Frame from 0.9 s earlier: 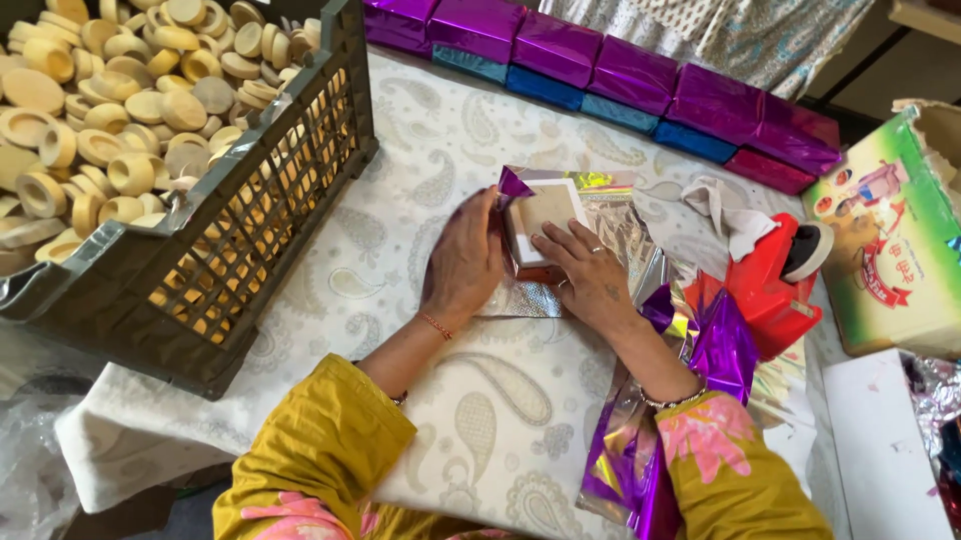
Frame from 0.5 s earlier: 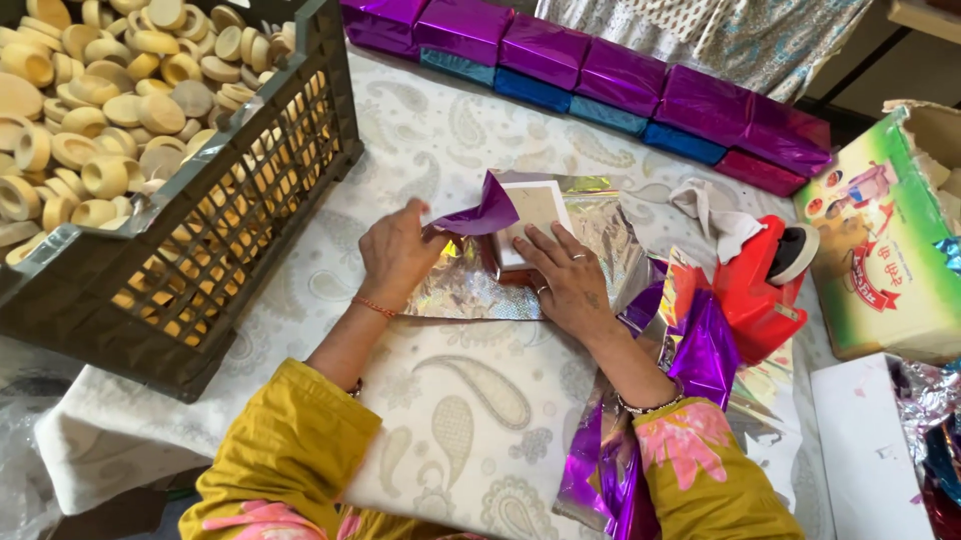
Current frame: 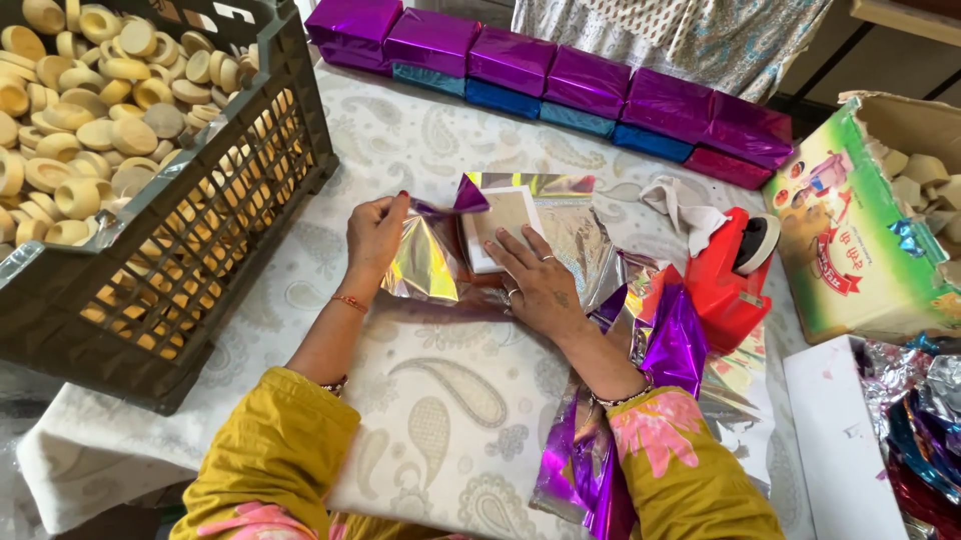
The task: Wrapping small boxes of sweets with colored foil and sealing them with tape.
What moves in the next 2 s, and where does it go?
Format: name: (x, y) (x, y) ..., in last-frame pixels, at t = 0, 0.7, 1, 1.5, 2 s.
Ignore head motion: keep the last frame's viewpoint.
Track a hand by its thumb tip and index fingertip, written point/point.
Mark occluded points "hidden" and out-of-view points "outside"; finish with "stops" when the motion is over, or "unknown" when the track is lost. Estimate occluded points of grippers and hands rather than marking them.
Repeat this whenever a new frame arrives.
purple and silver foil sheet: (499, 247) (521, 252) (511, 254) (502, 255) (497, 255)
left hand: (405, 195)/(398, 227) (489, 192)/(482, 194) (472, 230)/(418, 146) (445, 216)/(375, 144) (413, 225)/(337, 160)

